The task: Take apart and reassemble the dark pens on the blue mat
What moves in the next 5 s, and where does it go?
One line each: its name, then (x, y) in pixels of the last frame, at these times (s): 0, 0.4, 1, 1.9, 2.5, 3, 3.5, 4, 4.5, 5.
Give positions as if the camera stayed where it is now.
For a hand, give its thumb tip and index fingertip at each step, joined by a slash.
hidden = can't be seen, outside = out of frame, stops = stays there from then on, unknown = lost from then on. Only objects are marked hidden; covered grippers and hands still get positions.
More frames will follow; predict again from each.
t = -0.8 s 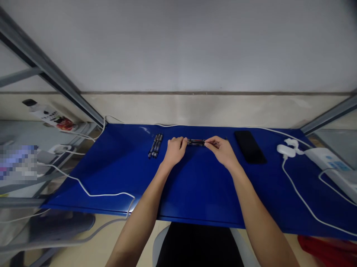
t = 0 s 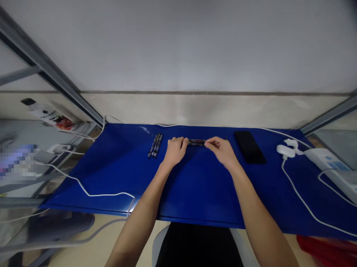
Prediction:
pen barrel: hidden (228, 142) (228, 141) (212, 141) hidden hidden hidden hidden hidden hidden
left hand: (187, 139)/(185, 147) (193, 143)/(189, 148) (191, 141)/(188, 147) (191, 141)/(188, 147) (195, 144)/(196, 144) (196, 145)/(196, 146) (195, 145)/(195, 146) (196, 145)/(195, 147) (196, 145)/(194, 147) (194, 141)/(195, 140)
right hand: (205, 143)/(205, 145) (202, 144)/(202, 148) (227, 141)/(230, 141) (209, 141)/(207, 140) (200, 144)/(201, 150) (201, 144)/(202, 150) (201, 145)/(200, 149) (200, 146)/(200, 149) (199, 145)/(199, 150) (202, 142)/(199, 143)

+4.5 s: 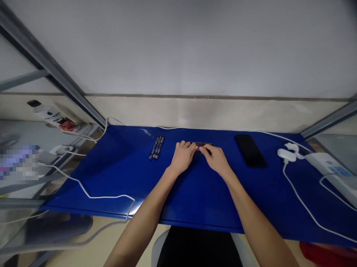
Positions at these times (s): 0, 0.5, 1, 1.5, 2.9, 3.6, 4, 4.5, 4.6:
dark pen: (198, 149) (198, 142) (201, 144) (211, 153) (216, 151) stops
left hand: (197, 148)/(195, 150) (195, 144)/(197, 142) (192, 140)/(192, 143) (210, 156)/(206, 161) (195, 141)/(208, 157) stops
right hand: (201, 148)/(200, 153) (204, 145)/(200, 146) (213, 139)/(208, 141) (237, 134)/(223, 146) (234, 138)/(228, 151) stops

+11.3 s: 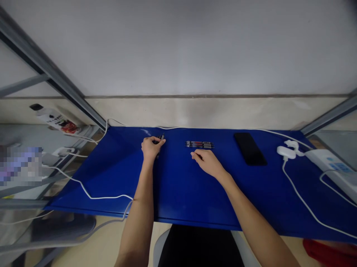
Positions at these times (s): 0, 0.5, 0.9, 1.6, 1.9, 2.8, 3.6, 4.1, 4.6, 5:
dark pen: (200, 146) (200, 146) (200, 146) (198, 151) (200, 139) (197, 147) (195, 146) (197, 146) (192, 145) (193, 145)
pen barrel: hidden hidden hidden hidden hidden hidden hidden (206, 145) (214, 144) (219, 143)
left hand: (165, 140)/(161, 142) (165, 142)/(160, 143) (165, 142)/(160, 142) (165, 138)/(159, 139) (182, 137)/(179, 134) (195, 147)/(195, 149) (195, 146)/(195, 147) (196, 147)/(195, 148) (190, 142)/(188, 146) (191, 143)/(187, 147)
right hand: (193, 153)/(195, 161) (192, 153)/(194, 161) (194, 153)/(195, 160) (201, 150)/(200, 152) (204, 144)/(201, 144) (200, 150)/(195, 149) (200, 149)/(203, 134) (202, 145)/(202, 137) unknown

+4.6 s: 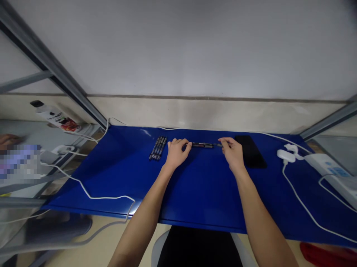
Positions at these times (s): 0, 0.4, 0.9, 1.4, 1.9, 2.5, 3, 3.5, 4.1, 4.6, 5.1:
left hand: (191, 143)/(190, 147) (193, 144)/(189, 148) (196, 146)/(189, 150) (189, 142)/(187, 148) (190, 142)/(187, 148) (192, 143)/(188, 148) (192, 143)/(188, 149) (191, 142)/(187, 149) (194, 145)/(190, 150) (197, 149)/(194, 152) (193, 144)/(190, 148)

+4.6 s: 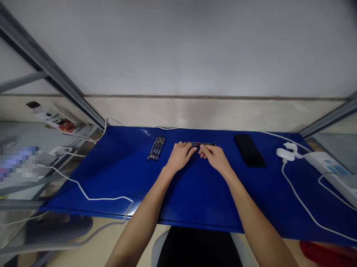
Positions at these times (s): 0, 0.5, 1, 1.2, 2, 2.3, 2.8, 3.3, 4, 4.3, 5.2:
dark pen: (196, 148) (194, 146) (194, 146) (194, 146) (200, 149) (198, 148) (200, 150) (199, 149) (200, 149) (195, 143) (212, 154)
pen barrel: hidden (219, 146) (209, 143) (209, 142) hidden hidden hidden hidden hidden hidden hidden
left hand: (196, 149)/(192, 151) (192, 144)/(189, 148) (192, 144)/(189, 148) (192, 145)/(189, 149) (198, 151)/(198, 148) (196, 149)/(197, 147) (198, 151)/(199, 147) (198, 149)/(198, 150) (199, 151)/(201, 148) (194, 144)/(196, 141) (212, 162)/(211, 162)
right hand: (202, 145)/(200, 153) (218, 148)/(221, 144) (213, 140)/(213, 139) (214, 139)/(212, 139) (202, 146)/(201, 153) (201, 147)/(202, 151) (201, 146)/(202, 156) (201, 147)/(201, 154) (204, 144)/(206, 155) (199, 147)/(197, 143) (228, 134)/(219, 145)

